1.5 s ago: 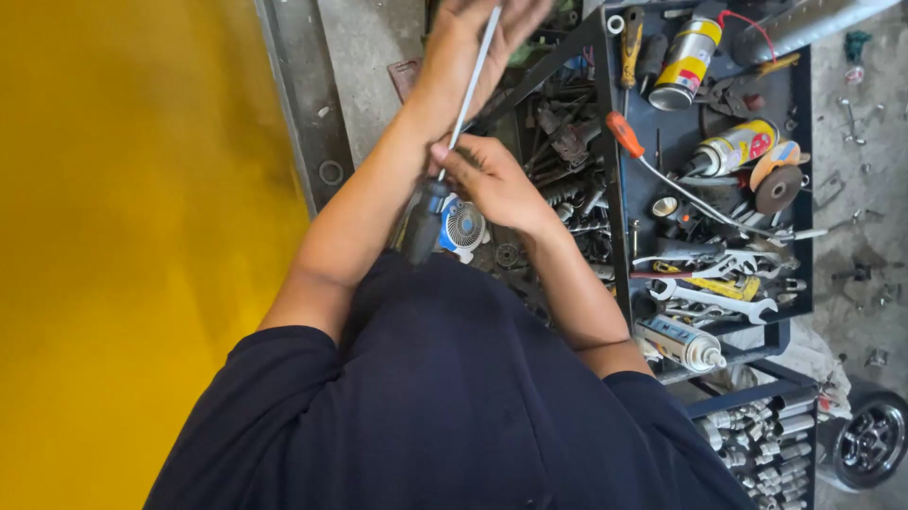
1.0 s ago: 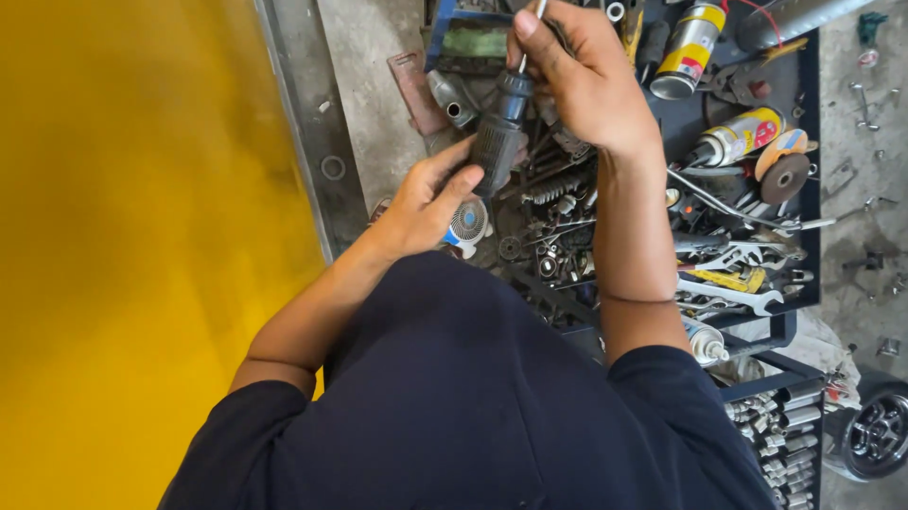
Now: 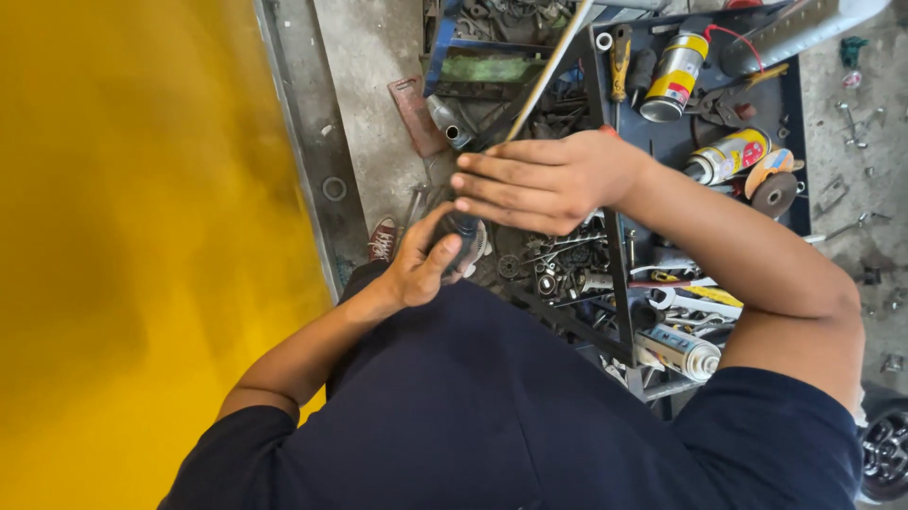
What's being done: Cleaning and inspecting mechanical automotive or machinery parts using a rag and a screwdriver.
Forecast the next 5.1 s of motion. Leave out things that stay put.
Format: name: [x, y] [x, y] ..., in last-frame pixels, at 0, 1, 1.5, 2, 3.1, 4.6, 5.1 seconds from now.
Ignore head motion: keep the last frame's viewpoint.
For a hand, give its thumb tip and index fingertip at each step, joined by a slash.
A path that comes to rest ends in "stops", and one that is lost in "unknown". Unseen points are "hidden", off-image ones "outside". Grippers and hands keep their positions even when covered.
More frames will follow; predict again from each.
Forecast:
long black-handled screwdriver: [516, 127] [521, 128] [515, 111] [524, 125] [529, 134] [490, 105] [509, 53]
left hand: [454, 241]/[476, 226] [453, 243]/[477, 230] [463, 248]/[483, 223] [471, 262]/[494, 234] [488, 280]/[481, 256] [421, 236]/[443, 238] [468, 167]/[467, 152]
right hand: [503, 199]/[460, 189] outside [593, 127]/[558, 80] [689, 66]/[611, 8] outside [536, 94]/[492, 50] [492, 116]/[467, 97]

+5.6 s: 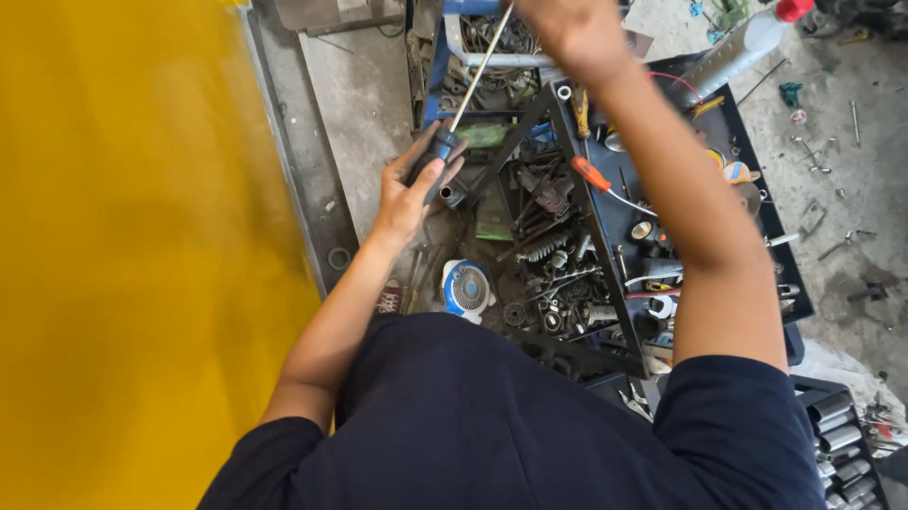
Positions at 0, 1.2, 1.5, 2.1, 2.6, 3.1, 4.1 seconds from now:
long black-handled screwdriver: [470, 93] [470, 101] [476, 104] [476, 116] [475, 122] [482, 114] [471, 122]
small dark olive rag: hidden [491, 30] [495, 38] [503, 55] [510, 71] [572, 15] [496, 3]
left hand: [439, 164]/[438, 125] [433, 173]/[438, 142] [447, 174]/[443, 137] [449, 159]/[436, 148] [453, 173]/[440, 173] [457, 180]/[460, 190] [450, 168]/[460, 201]
right hand: [520, 32]/[503, 23] [503, 61]/[482, 50] [546, 27]/[528, 8] [496, 112]/[484, 101] [520, 91]/[505, 82] [582, 10]/outside [513, 4]/outside

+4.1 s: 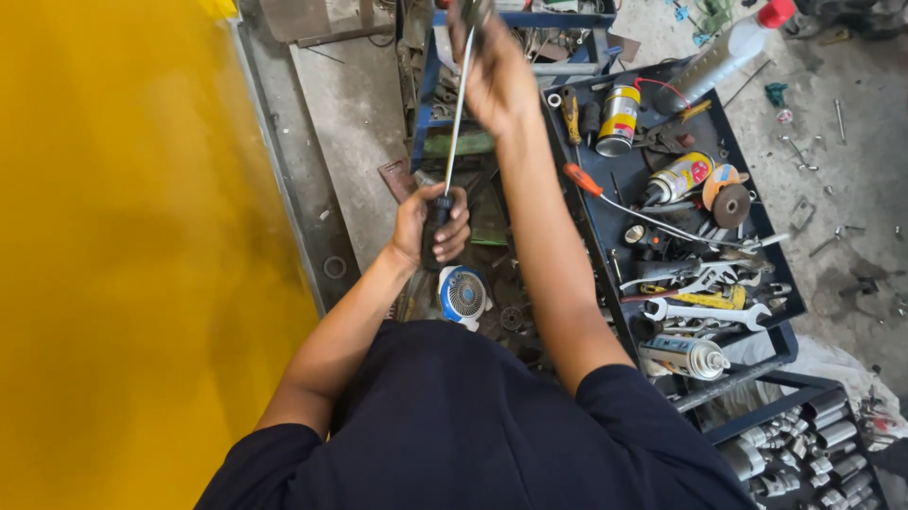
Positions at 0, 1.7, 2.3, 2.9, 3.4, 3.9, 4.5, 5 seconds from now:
long black-handled screwdriver: [455, 135] [426, 128] [418, 117] [453, 119] [485, 159] [464, 123] [463, 153] [461, 145]
small dark olive rag: [474, 17] [431, 130] [426, 137] [552, 72] [484, 104] [476, 128] [466, 156] [473, 120]
left hand: [437, 181]/[449, 213] [398, 15]/[435, 26] unknown
right hand: [490, 17]/[471, 6] [430, 138]/[425, 127] [426, 145]/[412, 142] [557, 96]/[550, 76] [491, 104]/[478, 95] [477, 167]/[455, 154] [480, 147]/[453, 136] [480, 109]/[461, 92]

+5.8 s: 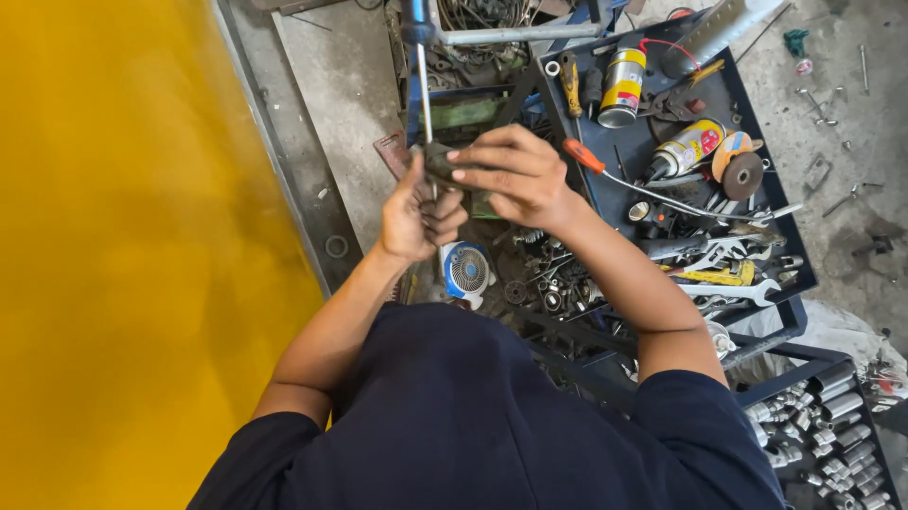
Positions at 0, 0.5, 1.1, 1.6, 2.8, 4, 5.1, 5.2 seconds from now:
long black-handled screwdriver: [426, 106] [450, 129] [480, 162] [488, 143] [456, 143] [463, 154] [476, 155] [474, 154]
small dark olive rag: [441, 162] [521, 43] [497, 90] [526, 70] [501, 85] [486, 78] [504, 89] [489, 98]
left hand: [414, 158]/[441, 202] [435, 175]/[452, 215] [461, 204]/[455, 248] [469, 182]/[471, 224] [440, 184]/[440, 225] [456, 196]/[462, 230] [467, 197]/[465, 206] [466, 196]/[465, 204]
right hand: [481, 178]/[459, 165] [551, 56]/[543, 15] [499, 130]/[483, 120] [530, 87]/[520, 64] [516, 99]/[508, 79] [484, 63]/[485, 44] [481, 102]/[481, 75] [484, 116]/[473, 90]

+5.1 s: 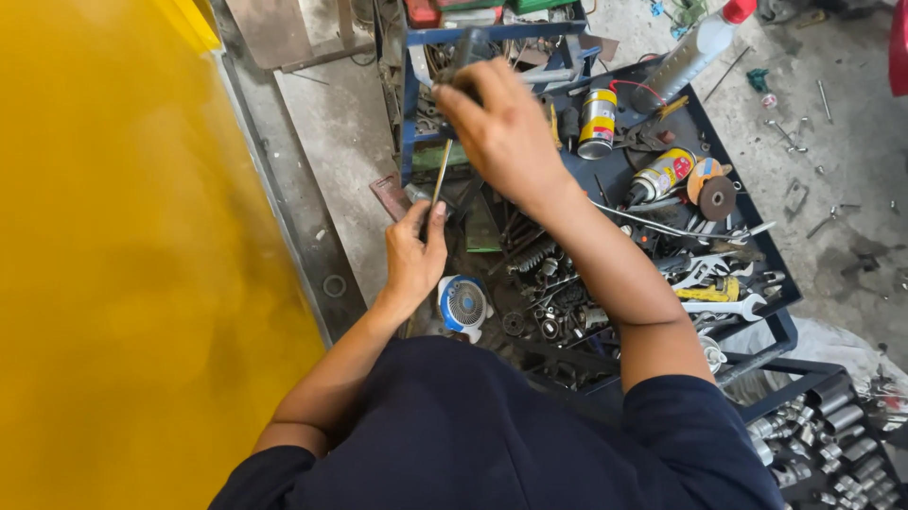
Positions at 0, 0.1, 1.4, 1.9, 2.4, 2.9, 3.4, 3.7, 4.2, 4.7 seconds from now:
long black-handled screwdriver: [444, 163] [442, 162] [620, 219] [713, 241] [701, 232] [711, 233] [684, 223] stops
small dark olive rag: [461, 96] [449, 107] [733, 194] [814, 263] [793, 245] [785, 236] [739, 163] [750, 159] [772, 151] [802, 140]
yellow-handled tin snips: [644, 136] [644, 136] [644, 136] [644, 136] [644, 136] [644, 136] [644, 136] [644, 136] [691, 138] [777, 122]
left hand: [441, 204]/[440, 214] [439, 204]/[440, 212] [581, 239]/[579, 229] [680, 236]/[683, 227] [681, 225]/[685, 221] [686, 233]/[688, 227] [694, 237]/[701, 215] [670, 189]/[674, 171] [658, 182]/[660, 167] [697, 166]/[678, 105]
right hand: [441, 111]/[437, 85] [446, 124]/[432, 100] [749, 173]/[757, 168] [835, 253]/[834, 249] [784, 234]/[787, 235] [777, 226]/[779, 228] [740, 167]/[742, 159] [703, 161]/[708, 152] [721, 140]/[719, 139] [790, 139]/[789, 138]

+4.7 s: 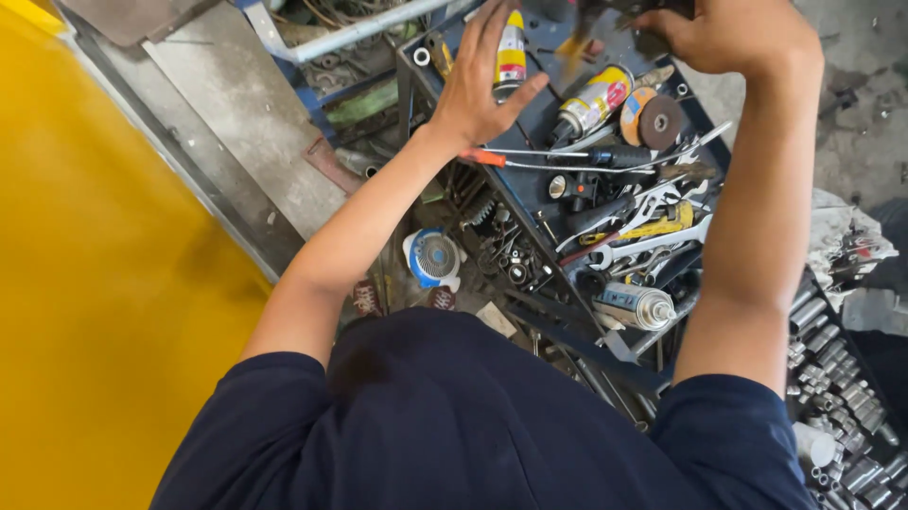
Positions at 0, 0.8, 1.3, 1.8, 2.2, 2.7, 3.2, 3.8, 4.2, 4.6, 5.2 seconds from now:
small dark olive rag: [653, 31] [450, 202] [449, 235] [460, 257] [429, 294] [398, 309] [288, 309] [347, 325] [345, 287] [325, 266] [298, 263]
yellow-handled tin snips: hidden [390, 381] [436, 316] [441, 383] [376, 493] [335, 488] outside outside outside outside outside
left hand: [540, 79]/outside [367, 229]/[386, 226] [406, 288]/[406, 245] [456, 363]/[434, 273] [431, 390]/[411, 311] [412, 321]/[407, 312] [399, 374]/[401, 351] [390, 398]/[394, 375] [381, 415]/[403, 391] [388, 405]/[407, 382] [371, 387]/[385, 369]
right hand: [638, 32]/[641, 29] [421, 201]/[393, 195] [425, 245]/[411, 254] [432, 270]/[416, 277] [410, 301]/[397, 301] [386, 317]/[371, 306] [317, 305]/[302, 323] [345, 315]/[327, 324] [350, 291]/[334, 268] [341, 284]/[332, 257] [326, 284]/[317, 250]

